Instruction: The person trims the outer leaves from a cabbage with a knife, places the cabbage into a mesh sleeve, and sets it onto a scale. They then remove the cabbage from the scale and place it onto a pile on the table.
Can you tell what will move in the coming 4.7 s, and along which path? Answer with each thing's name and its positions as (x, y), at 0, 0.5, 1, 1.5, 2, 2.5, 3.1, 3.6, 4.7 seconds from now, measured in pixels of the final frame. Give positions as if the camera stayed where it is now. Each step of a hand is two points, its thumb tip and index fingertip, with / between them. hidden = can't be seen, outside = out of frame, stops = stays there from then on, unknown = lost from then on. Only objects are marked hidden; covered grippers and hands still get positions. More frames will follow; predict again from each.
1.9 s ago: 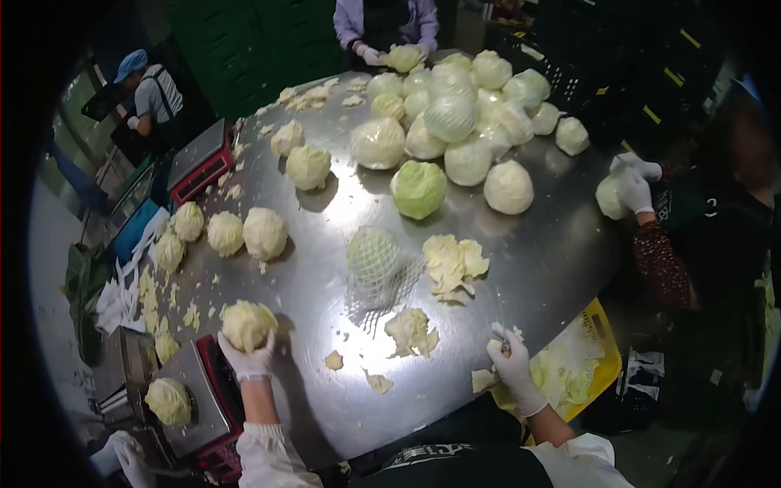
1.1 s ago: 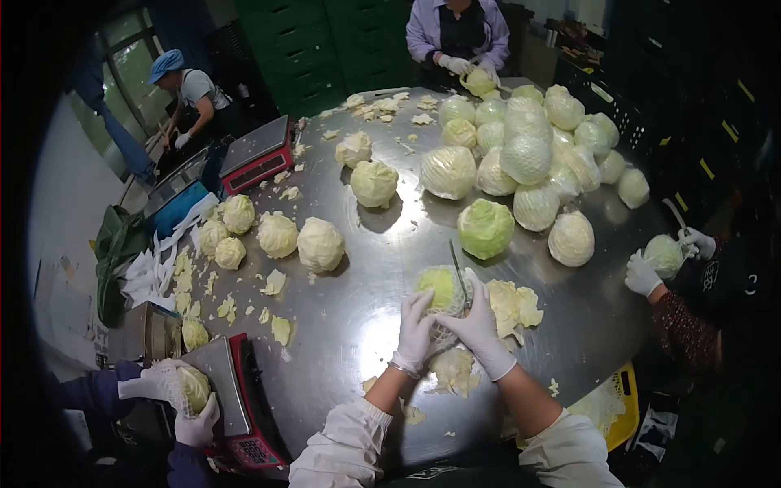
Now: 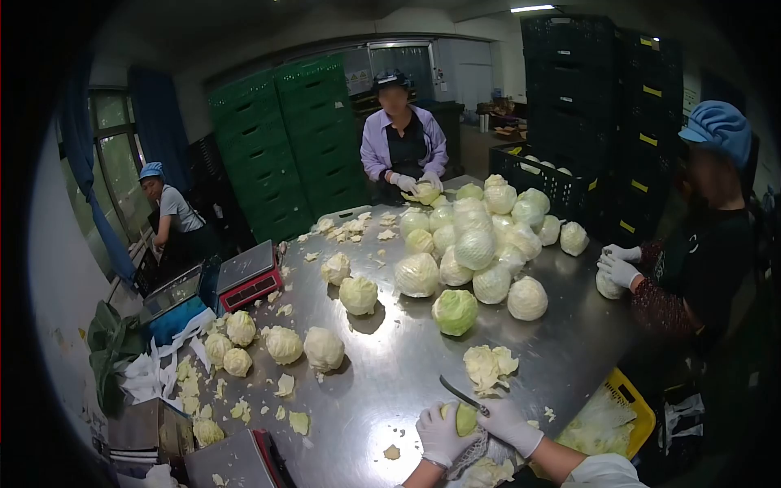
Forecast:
curved knife: (463, 395) (442, 417) (419, 438) (444, 441) (469, 442) (452, 473) (436, 459) (484, 440) (454, 416)
light green cabbage: (460, 420) (451, 431) (407, 473) (422, 463) (419, 455) (420, 471) (416, 474) (430, 461) (427, 476)
white mesh sleeve: (469, 451) (472, 454) (426, 468) (549, 440) (558, 432) hidden hidden hidden hidden
left hand: (482, 431)/(459, 404) (469, 441)/(443, 420) (421, 476)/(420, 464) (414, 465)/(412, 445) (436, 465)/(404, 442) (422, 470)/(405, 463) (412, 472)/(394, 464) (446, 479)/(406, 457) (426, 486)/(406, 469)
right hand: (479, 414)/(482, 409) (469, 412)/(468, 411) (433, 467)/(430, 466) (583, 427)/(592, 407) (485, 464)/(484, 452) (456, 480)/(454, 471) (452, 475)/(458, 473) (499, 461)/(496, 453) (473, 430)/(469, 425)

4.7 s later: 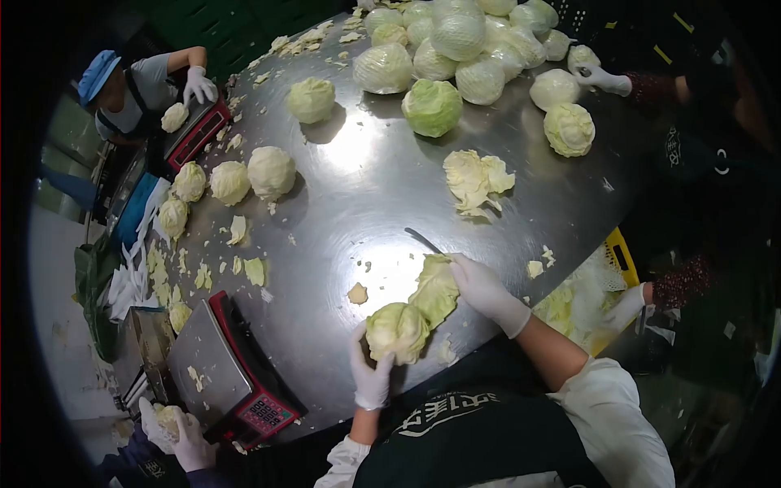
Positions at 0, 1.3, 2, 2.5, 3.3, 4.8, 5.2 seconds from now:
curved knife: (430, 245) (407, 309) (393, 262) (409, 307) (411, 291) (427, 289) (442, 293)
light green cabbage: (397, 333) (387, 321) (400, 301) (377, 329) (412, 315) (409, 323) (402, 323)
green cabbage leaf: (436, 288) (528, 197) stops
left hand: (395, 350)/(371, 323) (379, 341)/(355, 330) (421, 318)/(377, 296) (385, 357)/(362, 333) (439, 342)/(421, 308) (417, 356)/(388, 308) (417, 354)/(376, 310)
right hand: (454, 267)/(448, 259) (409, 330)/(404, 291) (420, 281)/(413, 261) (422, 318)/(409, 297) (426, 327)/(425, 303) (411, 302)/(413, 290) (425, 310)/(427, 277)

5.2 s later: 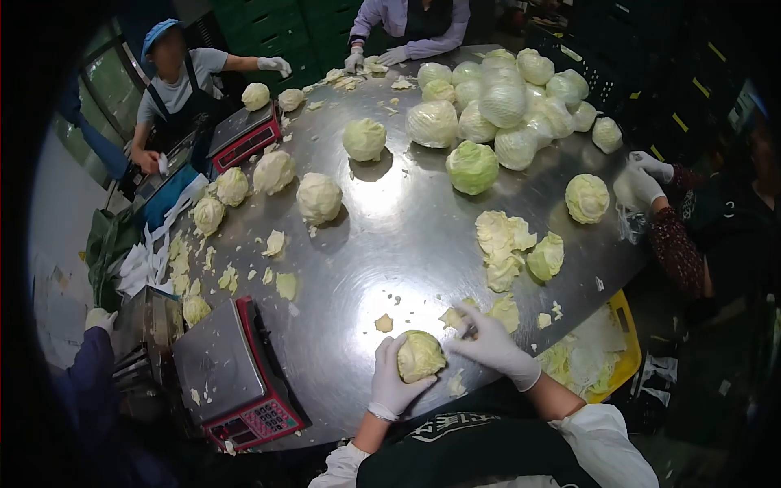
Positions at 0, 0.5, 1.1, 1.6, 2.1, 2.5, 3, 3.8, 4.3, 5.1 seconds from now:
curved knife: (467, 328) (481, 312) (520, 317) (508, 307) (512, 307) (521, 304) (510, 299) (463, 333) (439, 307) (453, 312)
light green cabbage: (419, 356) (415, 353) (254, 259) (221, 220) stops
whitish cabbage: (318, 198) (318, 198) (318, 198) (316, 184) (244, 231) (205, 234) stops
bright green cabbage: (472, 167) (472, 167) (472, 167) (472, 167) (472, 167) (477, 166) (427, 281) (424, 333) (418, 342) (438, 319)
left hand: (436, 380)/(406, 337) (429, 375)/(404, 333) (293, 254)/(278, 258) (342, 194)/(295, 185) (261, 205)/(256, 220) (485, 157)/(450, 143) (433, 296)/(410, 246) (438, 360)/(406, 303) (438, 361)/(407, 316) (449, 325)/(417, 302)
right hand: (451, 341)/(455, 314) (469, 320)/(470, 310) (511, 323)/(516, 314) (513, 329)/(516, 315) (517, 327)/(519, 316) (522, 329)/(524, 314) (517, 323)/(519, 309) (466, 356)/(473, 347) (451, 338)/(449, 335) (481, 338)/(481, 304)

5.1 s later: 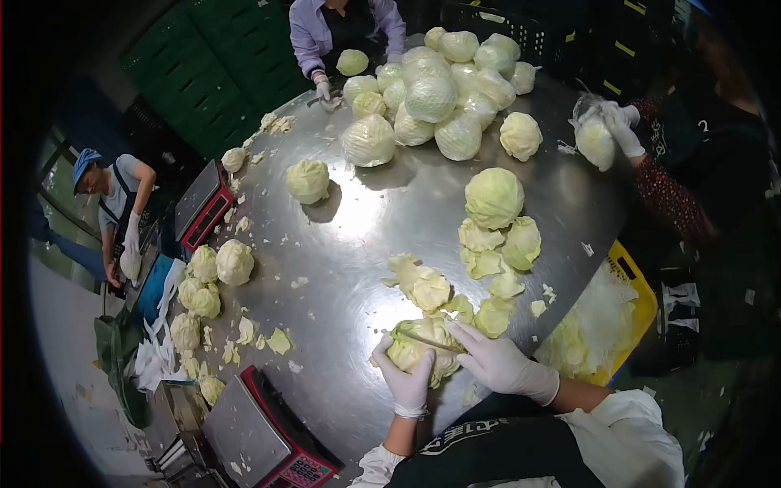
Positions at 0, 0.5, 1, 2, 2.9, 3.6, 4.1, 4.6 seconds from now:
curved knife: (430, 342) (429, 327) (446, 266) (424, 314) (424, 329) (428, 271) (429, 329) (400, 326)
bright green cabbage: (421, 348) (428, 341) (444, 350) (411, 347) (415, 335) (426, 348) (412, 354) (386, 381)
left hand: (431, 352)/(394, 338) (440, 343)/(402, 328) (455, 364)/(417, 342) (389, 351)/(370, 328) (439, 355)/(394, 324) (443, 376)/(405, 349) (434, 375)/(386, 347) (406, 398)/(359, 382)
right hand: (464, 359)/(456, 324) (457, 344)/(453, 310) (466, 279)/(471, 278) (435, 349)/(430, 299) (454, 345)/(448, 310) (444, 275)/(445, 277) (427, 358)/(421, 326) (403, 353)/(399, 314)

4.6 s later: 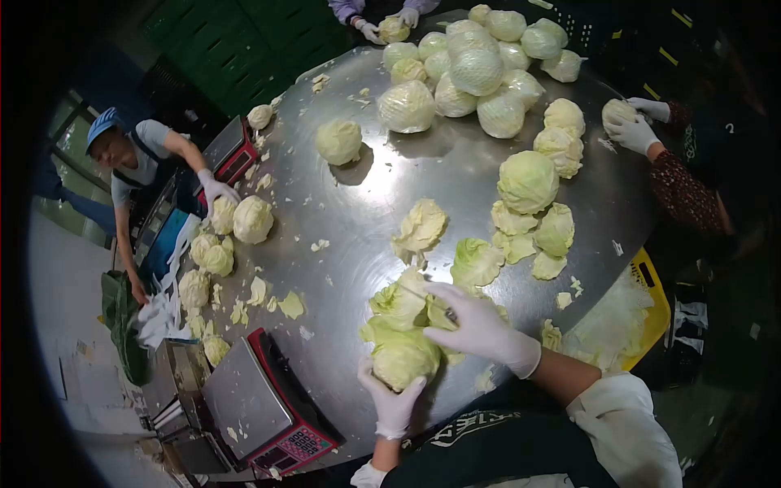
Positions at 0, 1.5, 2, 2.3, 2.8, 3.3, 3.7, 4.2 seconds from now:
curved knife: (430, 301) (593, 317) (589, 212) (540, 138) (511, 228) (468, 347) (481, 360) (464, 319)
bright green cabbage: (404, 359) (223, 316) stops
large yellow-green cabbage: (527, 182) (527, 182) (527, 182) (523, 181) (469, 283) (418, 353) (431, 344) (414, 349)
clump of pale cabbage leaves: (420, 228) (420, 228) (553, 272) hidden hidden hidden hidden hidden
left hand: (424, 379)/(375, 357) (286, 254)/(274, 251) (556, 297)/(559, 265) (546, 303)/(549, 273) (469, 281)/(459, 259) (430, 370)/(397, 336) (448, 348)/(413, 324) (424, 357)/(382, 325)
right hand: (430, 332)/(430, 288) (580, 319)/(592, 294) (594, 247)/(599, 227) (545, 168)/(544, 150) (498, 274)/(491, 252) (477, 368)/(476, 345) (486, 374)/(485, 352) (475, 342)/(480, 335)

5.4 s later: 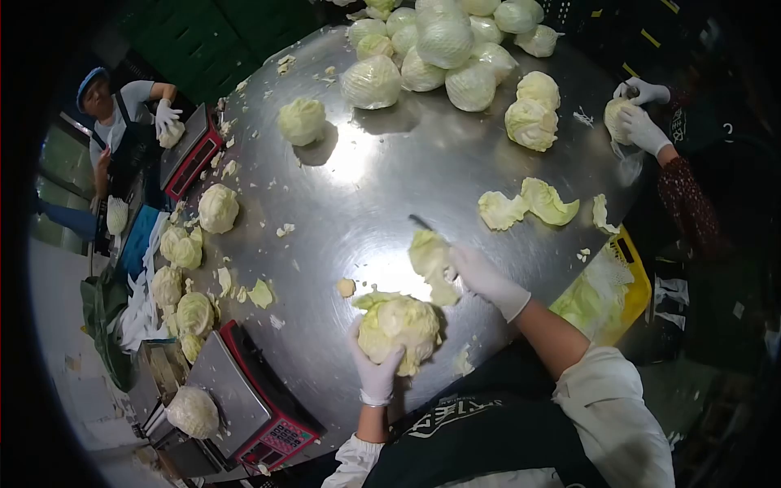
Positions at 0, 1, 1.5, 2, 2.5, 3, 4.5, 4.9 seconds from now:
curved knife: (430, 231) (461, 241) (398, 303) (411, 320) (424, 255) (407, 332) (411, 295) (464, 254)
large yellow-green cabbage: (398, 333) (382, 339) (398, 334) (408, 325) (423, 332) (395, 356) (410, 357) (388, 374)
left hand: (406, 345)/(363, 315) (357, 357)/(341, 338) (394, 353)/(360, 324) (432, 335)/(383, 321) (450, 346)/(400, 328) (421, 369)/(363, 348) (424, 388)/(389, 352) (383, 410)/(364, 364)
right hand: (449, 255)/(441, 252) (463, 261)/(454, 271) (420, 335)/(415, 294) (445, 334)/(432, 296) (450, 271)/(452, 269) (415, 361)/(409, 321) (443, 320)/(443, 309) (489, 281)/(493, 257)

